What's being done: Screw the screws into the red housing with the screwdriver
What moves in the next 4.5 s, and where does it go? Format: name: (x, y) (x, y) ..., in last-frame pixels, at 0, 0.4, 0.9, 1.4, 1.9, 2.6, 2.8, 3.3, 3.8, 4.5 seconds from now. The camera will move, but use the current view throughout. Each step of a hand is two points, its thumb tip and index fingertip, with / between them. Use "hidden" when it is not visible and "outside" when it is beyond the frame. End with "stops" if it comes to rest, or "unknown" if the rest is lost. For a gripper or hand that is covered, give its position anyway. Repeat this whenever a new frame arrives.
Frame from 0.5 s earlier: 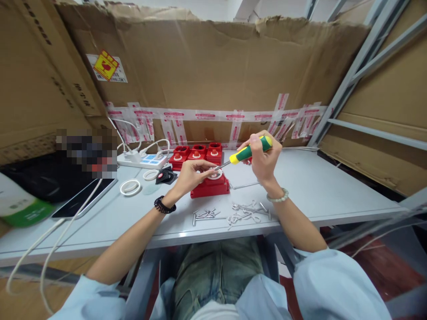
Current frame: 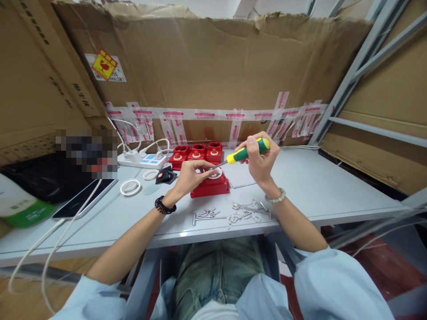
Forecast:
green and yellow screwdriver: (242, 154) (236, 159) (251, 147) (256, 147) (249, 151) (240, 160) (237, 168) (239, 174) stops
red housing with white ring: (211, 183) (211, 183) (210, 183) (199, 167) (201, 170) (197, 178) (197, 183) stops
left hand: (218, 171)/(216, 169) (218, 172)/(216, 171) (220, 181)/(217, 156) (202, 174)/(200, 149) (203, 179)/(205, 154) (203, 182)/(207, 162) (205, 187)/(210, 171) (213, 190)/(217, 185) stops
right hand: (249, 135)/(249, 147) (238, 145)/(240, 152) (260, 125)/(257, 140) (264, 133)/(263, 141) (256, 134)/(256, 144) (241, 149)/(247, 151) (240, 158)/(243, 162) (243, 165)/(248, 171) stops

